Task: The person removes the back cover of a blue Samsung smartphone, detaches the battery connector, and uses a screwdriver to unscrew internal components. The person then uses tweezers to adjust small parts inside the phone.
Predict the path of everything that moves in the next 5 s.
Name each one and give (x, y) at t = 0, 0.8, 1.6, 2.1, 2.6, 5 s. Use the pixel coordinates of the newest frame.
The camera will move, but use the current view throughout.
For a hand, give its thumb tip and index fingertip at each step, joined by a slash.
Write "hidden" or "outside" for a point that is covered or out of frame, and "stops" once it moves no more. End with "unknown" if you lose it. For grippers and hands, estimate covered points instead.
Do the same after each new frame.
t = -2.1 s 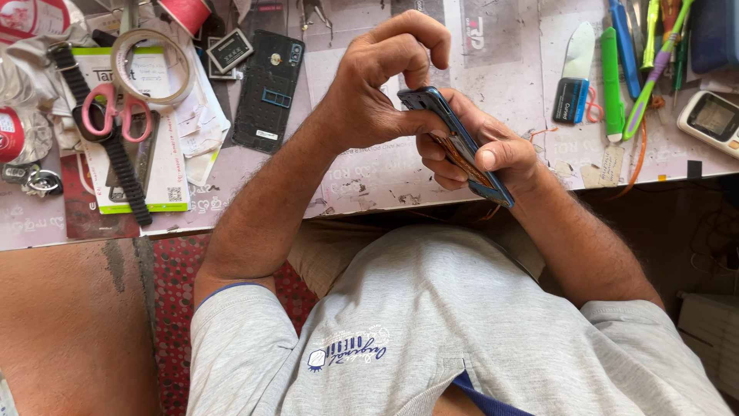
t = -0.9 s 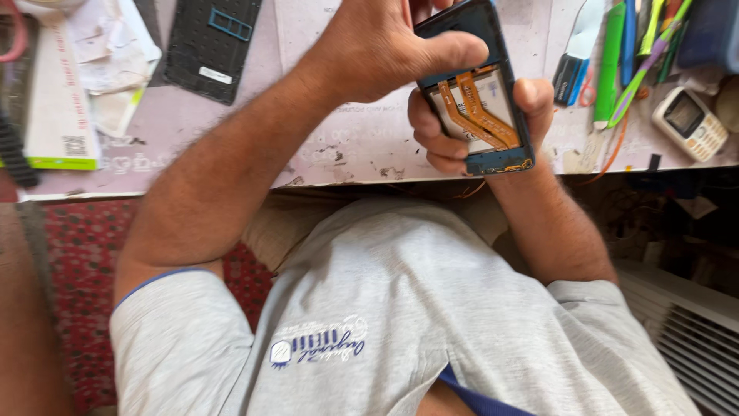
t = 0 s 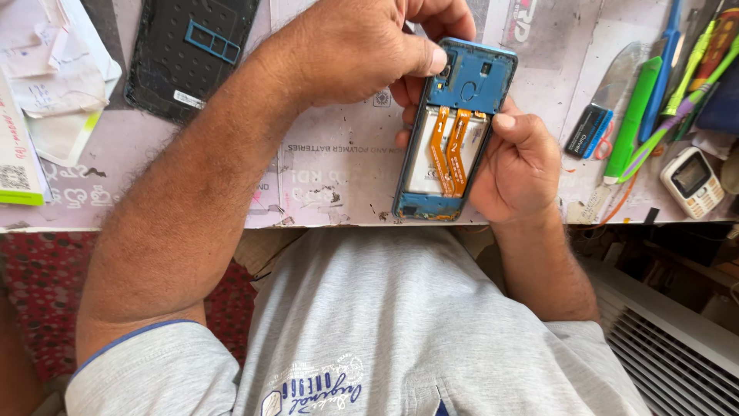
blue smartphone with back cover off: (455, 131) (462, 138) (458, 132) (441, 106) (426, 83) hidden
left hand: (437, 62)/(466, 50) (424, 67)/(471, 47) (455, 81)/(475, 54) unknown
right hand: (504, 116)/(443, 73) (505, 122)/(449, 79) (505, 116)/(455, 69) (684, 143)/(696, 138) (662, 161)/(668, 155) unknown

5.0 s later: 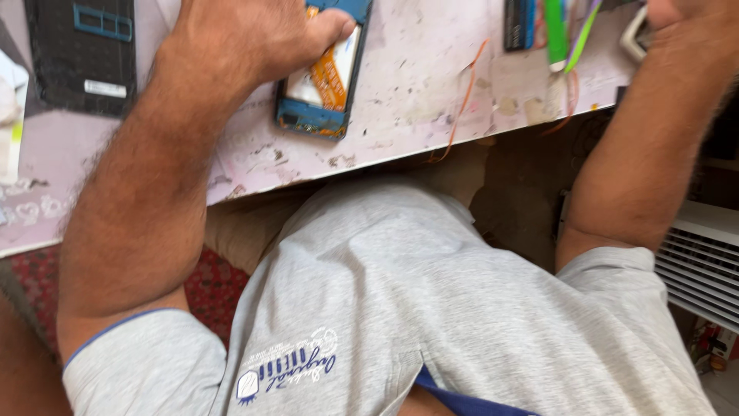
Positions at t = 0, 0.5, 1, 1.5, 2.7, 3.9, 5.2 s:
blue smartphone with back cover off: hidden (322, 60) (317, 58) (313, 58) (339, 48) (324, 49) (327, 45)

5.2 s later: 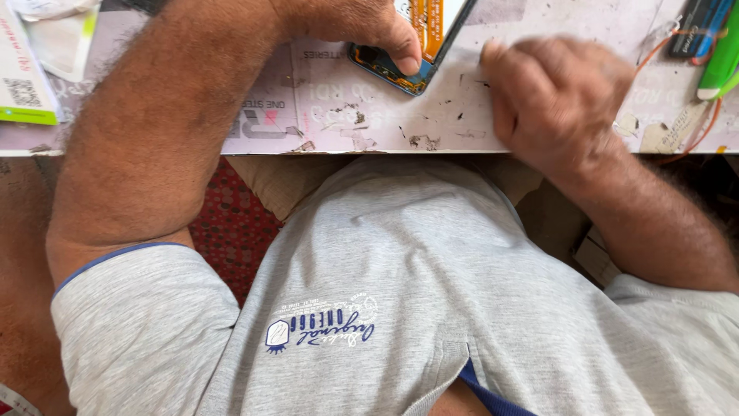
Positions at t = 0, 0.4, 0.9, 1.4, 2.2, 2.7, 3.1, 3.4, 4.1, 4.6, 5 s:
blue smartphone with back cover off: (427, 16) (426, 15) (426, 15) (425, 14) (418, 16) (418, 18) (440, 34) outside outside outside outside
metal tweezers: hidden (470, 62) (464, 74) (475, 55) (464, 68) (465, 67) (464, 111) (464, 71) (445, 77) (452, 71) (456, 59)
left hand: (410, 71)/(384, 46) (410, 70)/(385, 44) (409, 68)/(381, 45) (414, 69)/(391, 47) (404, 58)/(370, 26) (401, 59)/(367, 27) (404, 114)/outside (398, 82)/outside (400, 79)/outside (405, 64)/(373, 4) (407, 58)/(376, 5)
right hand: (486, 67)/(487, 70) (486, 68)/(486, 68) (491, 71)/(490, 68) (485, 65)/(489, 69) (487, 71)/(487, 68) (486, 71)/(484, 67) (477, 121)/(476, 112) (480, 87)/(479, 72) (464, 85)/(461, 80) (472, 60)/(477, 61) (473, 56)/(473, 56)

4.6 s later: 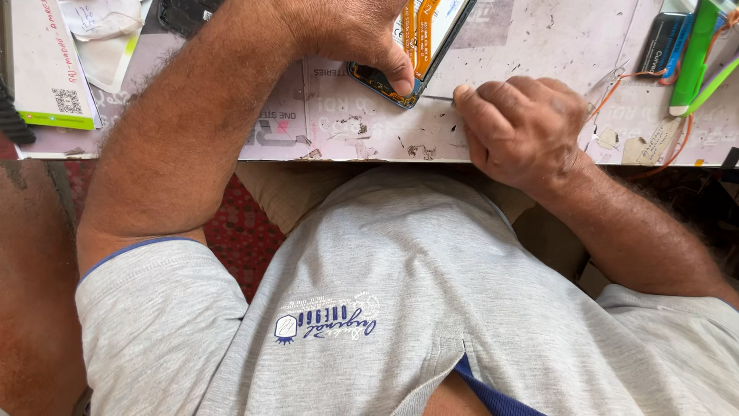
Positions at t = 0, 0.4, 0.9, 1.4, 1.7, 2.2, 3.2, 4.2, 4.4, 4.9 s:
blue smartphone with back cover off: (424, 25) (410, 31) (415, 33) (417, 36) (413, 37) (413, 37) (412, 31) (412, 34) (400, 31) (426, 13)
metal tweezers: (446, 99) (449, 89) (446, 90) (450, 88) (437, 100) (442, 95) (440, 94) (440, 93) (435, 86) (441, 96)
left hand: (400, 94)/(369, 40) (402, 89)/(372, 41) (407, 80)/(370, 56) (400, 79)/(361, 58) (402, 85)/(364, 63) (400, 81)/(364, 55) (399, 81)/(364, 43) (397, 81)/(362, 45) (396, 88)/(367, 39) (401, 90)/outside
right hand: (465, 89)/(469, 90) (465, 85)/(465, 85) (464, 92)/(463, 82) (459, 90)/(461, 84) (459, 95)/(451, 89) (459, 88)/(459, 89) (457, 91)/(458, 90) (457, 97)/(460, 94) (451, 98)/(449, 96) (459, 103)/(458, 93)

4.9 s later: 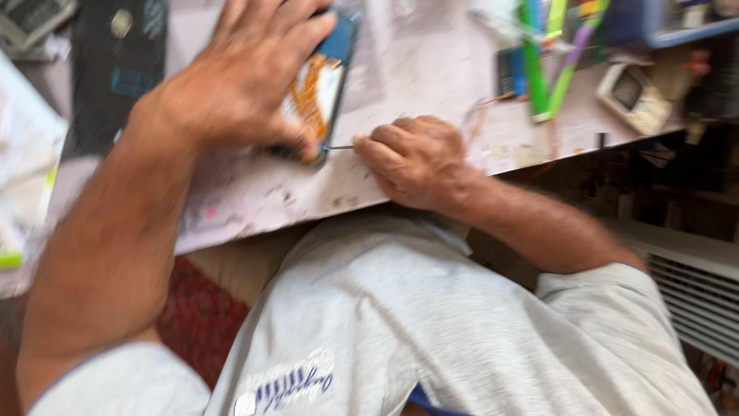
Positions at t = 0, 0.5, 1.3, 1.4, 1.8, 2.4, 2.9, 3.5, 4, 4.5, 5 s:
blue smartphone with back cover off: (315, 83) (318, 92) (318, 96) (315, 97) stops
metal tweezers: (348, 147) (349, 148) (353, 139) (352, 137) (354, 132) (358, 116) (355, 123) (352, 126) (356, 116) stops
left hand: (312, 148)/(331, 17) (316, 138)/(279, 108) (316, 136)/(279, 108) (316, 136)/(277, 106) (315, 148)/(277, 109) (311, 147)/(277, 110) (314, 148)/(280, 111) stops
right hand: (366, 149)/(361, 142) (359, 140)/(358, 138) (365, 138)/(364, 137) (368, 135)/(365, 135) (367, 129)/(367, 129) (379, 122)/(374, 120) (369, 123)/(370, 122) (364, 124)/(365, 125) (372, 122)/(374, 122) (364, 122)/(368, 121) (373, 121)/(372, 122)

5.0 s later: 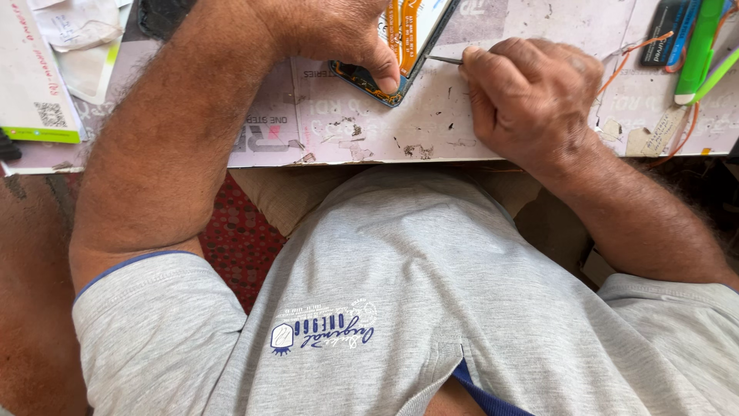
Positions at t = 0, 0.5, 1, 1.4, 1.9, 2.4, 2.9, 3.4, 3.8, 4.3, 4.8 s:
metal tweezers: (455, 61) (453, 62) (455, 58) (462, 49) (462, 53) (470, 46) (457, 53) (457, 48) (452, 64) (464, 45) (456, 44)
left hand: (393, 85)/(364, 36) (389, 87)/(365, 31) (387, 90)/(374, 14) (389, 98)/outside (389, 98)/outside (386, 96)/outside (390, 84)/(384, 7) (390, 86)/outside stops
right hand: (472, 64)/(471, 65) (467, 63)/(471, 64) (477, 62)/(476, 61) (482, 56)/(480, 63) (478, 55)/(480, 60) (491, 51)/(486, 59) (477, 58)/(478, 57) (478, 54)/(478, 55) (472, 60)/(472, 58) (474, 45)/(481, 58) (473, 47)/(475, 53)

